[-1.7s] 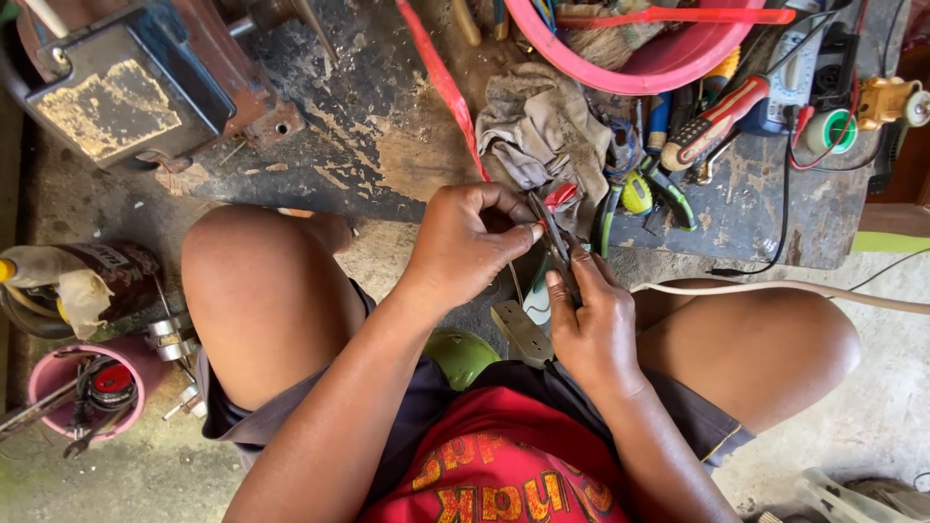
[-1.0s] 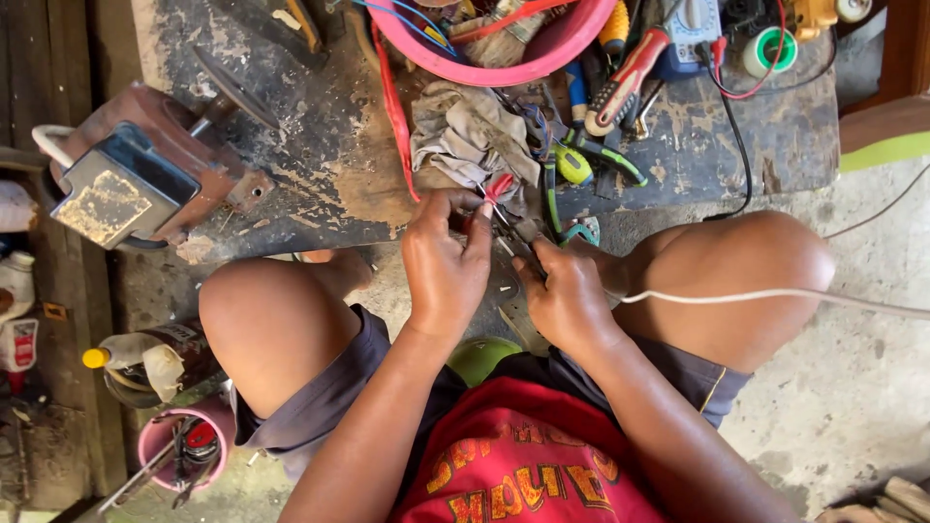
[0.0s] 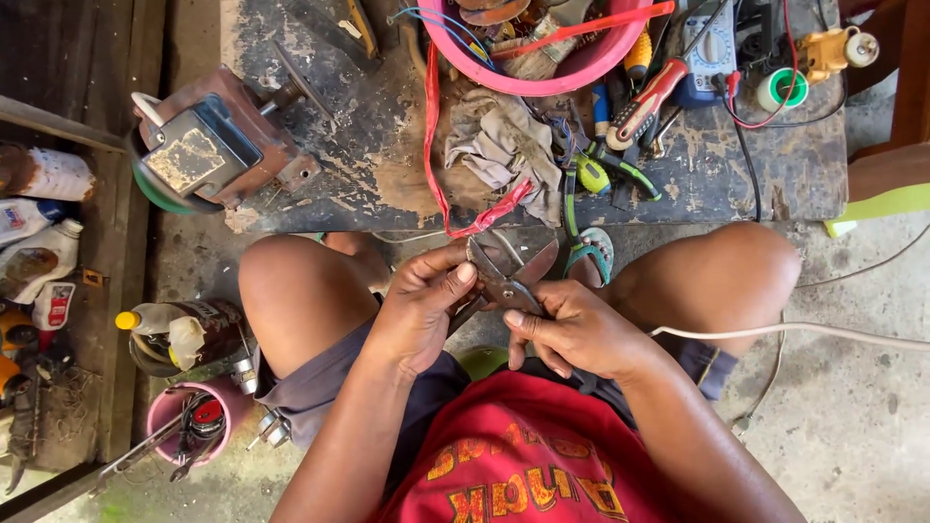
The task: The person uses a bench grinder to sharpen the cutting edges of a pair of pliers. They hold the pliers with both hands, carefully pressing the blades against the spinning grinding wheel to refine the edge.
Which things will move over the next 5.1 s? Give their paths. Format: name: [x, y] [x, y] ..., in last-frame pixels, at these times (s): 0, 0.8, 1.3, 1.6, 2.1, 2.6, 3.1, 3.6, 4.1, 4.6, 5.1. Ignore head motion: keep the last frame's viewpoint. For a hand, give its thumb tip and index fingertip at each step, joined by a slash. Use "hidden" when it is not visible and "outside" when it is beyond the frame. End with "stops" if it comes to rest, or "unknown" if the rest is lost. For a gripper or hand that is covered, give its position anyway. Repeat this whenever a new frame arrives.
black-handled metal pruning shears: [509, 293] [507, 296] [513, 269] [522, 266] [521, 279] [507, 281] [478, 260] [431, 229] [369, 208] [339, 209] [370, 184]
left hand: [473, 271]/[484, 258] [477, 281]/[488, 283] [502, 289]/[496, 256] [479, 268]/[478, 251] [468, 264]/[474, 256] [450, 264]/[462, 258] [435, 251]/[447, 224] [436, 254]/[424, 228] [363, 232]/[363, 234] [334, 227]/[342, 216] [370, 204]/[372, 188]
right hand: [507, 318]/[521, 340] [507, 317]/[512, 309] [494, 268]/[491, 265] [502, 276]/[512, 224] [514, 278]/[496, 340] [495, 286]/[479, 329] [477, 258]/[467, 226] [450, 221]/[418, 195] [412, 283]/[394, 260] [400, 247]/[404, 206] [395, 254]/[401, 187]

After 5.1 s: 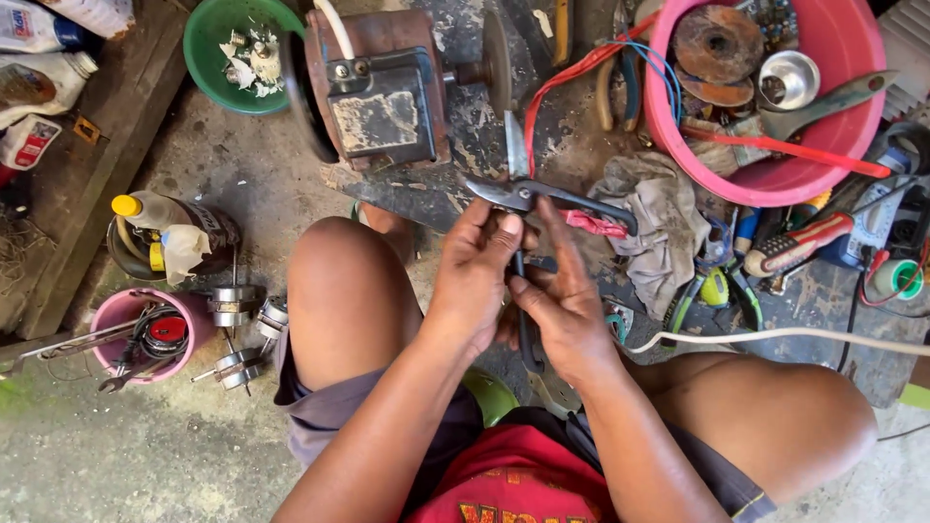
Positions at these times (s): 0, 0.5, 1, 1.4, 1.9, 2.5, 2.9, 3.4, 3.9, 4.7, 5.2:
black-handled metal pruning shears: [523, 195] [533, 193] [532, 189] [538, 184] [530, 186] [530, 183] [534, 174] [532, 171] [529, 172] [528, 175] [520, 146]
rusty bench grinder: [378, 94] [378, 94] [378, 94] [378, 94] [383, 75] stops
left hand: [518, 220]/[525, 202] [528, 211]/[532, 199] [524, 206]/[528, 193] [516, 241]/[495, 200] [468, 137]/[445, 67] [461, 125]/[437, 71] [463, 128]/[445, 62] [450, 123]/[447, 54] [448, 117]/[447, 53] [456, 111]/[450, 48] [449, 113]/[452, 44]
right hand: [517, 281]/[546, 208] [526, 242]/[549, 177] [544, 224]/[550, 170] [524, 182]/[532, 171] [518, 183]/[528, 174] [519, 179]/[527, 169] [523, 171]/[530, 162] [519, 169]/[523, 161] [517, 171]/[521, 163] [518, 173]/[524, 165] [507, 149]/[524, 132]

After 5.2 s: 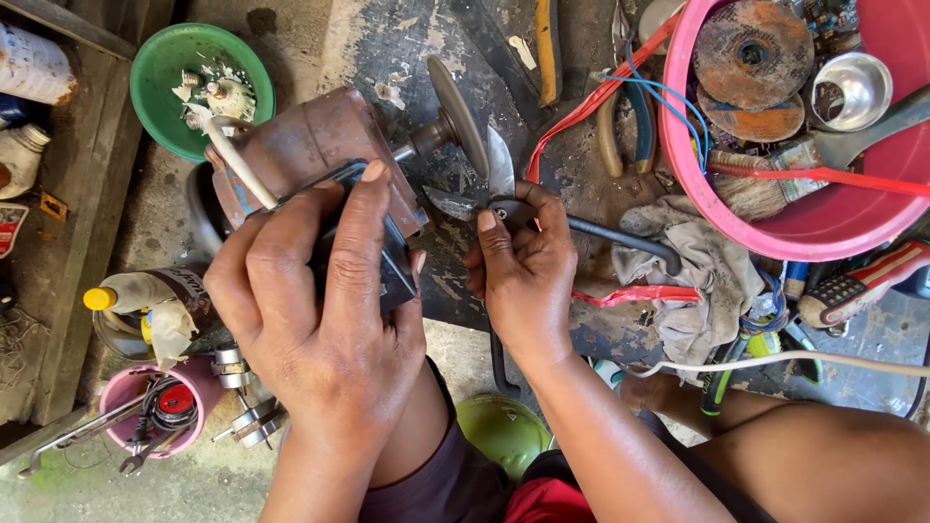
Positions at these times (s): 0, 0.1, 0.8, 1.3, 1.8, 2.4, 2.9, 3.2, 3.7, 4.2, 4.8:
black-handled metal pruning shears: [503, 212] [499, 210] [500, 192] [501, 191] [502, 198] [503, 210] [503, 223] [503, 228] [505, 239] [505, 246] [509, 207]
left hand: [397, 239]/[377, 174] [393, 239]/[376, 169] [391, 244]/[378, 172] [405, 231]/[380, 174] [412, 229]/[380, 172] [407, 235]/[378, 174] [407, 233]/[377, 172] [406, 228]/[376, 169] [409, 233]/[378, 171] [415, 231]/[377, 168] [401, 237]/[380, 171]
right hand: [486, 221]/[506, 190] [483, 220]/[505, 189] [483, 203]/[505, 169] [481, 200]/[504, 169] [482, 208]/[507, 177] [484, 219]/[502, 188] [484, 230]/[504, 199] [485, 237]/[506, 206] [488, 248]/[508, 219] [487, 257]/[509, 223] [492, 215]/[512, 186]

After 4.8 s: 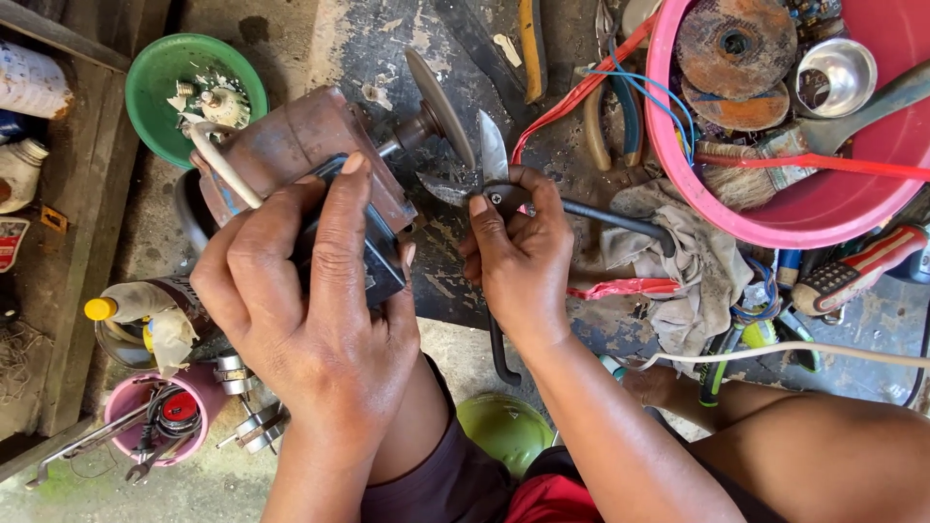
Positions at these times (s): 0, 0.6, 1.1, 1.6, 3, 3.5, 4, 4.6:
black-handled metal pruning shears: [496, 198] [487, 183] [487, 184] [487, 186] [490, 210] [493, 219] [494, 228] [500, 253]
right hand: [478, 206]/[498, 177] [470, 191]/[488, 163] [470, 190]/[490, 161] [469, 194]/[487, 165] [471, 218]/[492, 187] [476, 231]/[498, 197] [478, 239]/[500, 205] [485, 269]/[504, 228]

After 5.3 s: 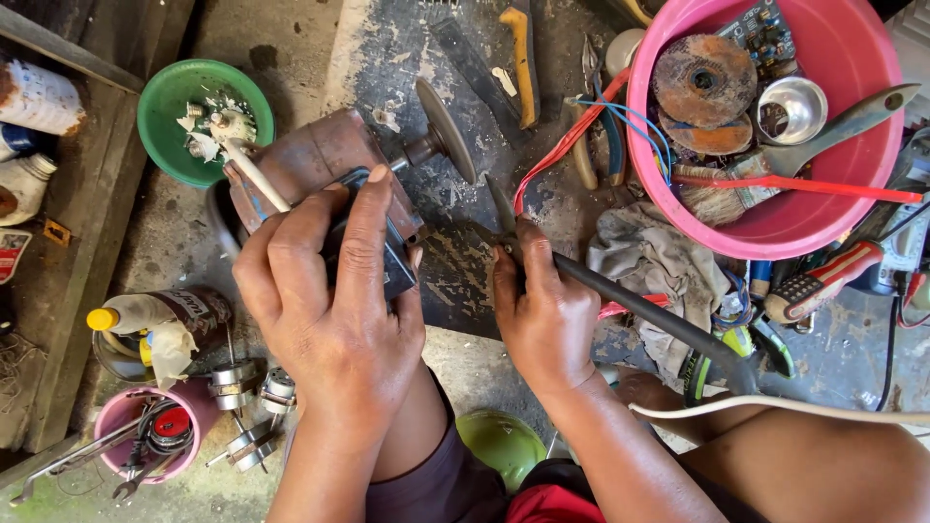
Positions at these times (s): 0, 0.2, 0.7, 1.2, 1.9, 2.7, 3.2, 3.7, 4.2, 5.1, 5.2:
black-handled metal pruning shears: [520, 244] [514, 244] [514, 249] [562, 323] [528, 274] [504, 262] [498, 258] [487, 253] [496, 256] stops
rusty bench grinder: [320, 193] [319, 194] [326, 208] [326, 208] [326, 208] [317, 201] [316, 205] [307, 214] [324, 207] stops
left hand: [402, 235]/[380, 176] [403, 240]/[380, 175] [488, 300]/[480, 266] [626, 399]/[665, 352] [585, 362]/[559, 316] [435, 254]/[379, 192] [435, 255]/[379, 194] [432, 252]/[378, 197] [436, 257]/[381, 201] [445, 254]/[389, 202] [443, 256]/[387, 204]
right hand: [514, 254]/[522, 220] [510, 255]/[519, 222] [518, 267]/[522, 214] [564, 320]/[542, 306] [510, 302]/[514, 251] [485, 276]/[497, 224] [481, 271]/[491, 219] [468, 268]/[484, 209] [481, 269]/[494, 217] [487, 272]/[496, 206] [486, 272]/[497, 208]

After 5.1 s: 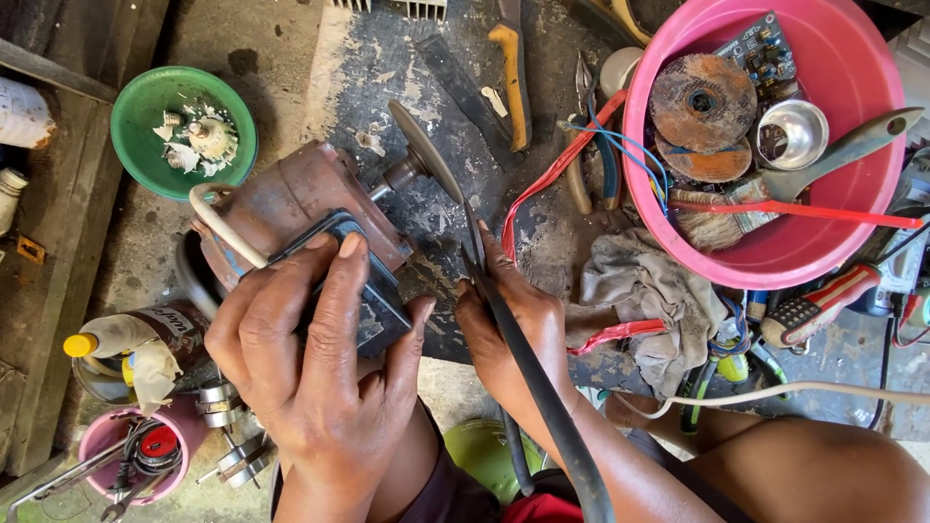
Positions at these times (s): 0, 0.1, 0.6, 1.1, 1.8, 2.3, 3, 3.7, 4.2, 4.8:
black-handled metal pruning shears: [484, 282] [482, 282] [482, 280] [475, 261] [466, 237] [457, 229] [461, 230] [461, 229] [468, 235] [468, 237]
rusty bench grinder: [298, 243] [296, 244] [284, 246] [270, 252] [267, 250] [267, 248] [266, 249] [263, 247] [287, 238] [285, 237]
left hand: [423, 289]/[358, 242] [421, 291]/[357, 244] [415, 292]/[360, 244] [406, 293]/[355, 243] [405, 296]/[358, 247] [405, 301]/[358, 247] [403, 301]/[357, 251] [396, 302]/[354, 255] [416, 311]/[360, 271] [414, 304]/[359, 259]
right hand: [470, 296]/[478, 226] [469, 297]/[479, 229] [461, 291]/[469, 260] [466, 281]/[474, 220] [448, 254]/[449, 201] [433, 243]/[435, 187] [443, 246]/[446, 184] [447, 246]/[440, 184] [454, 249]/[457, 176] [453, 254]/[458, 193]

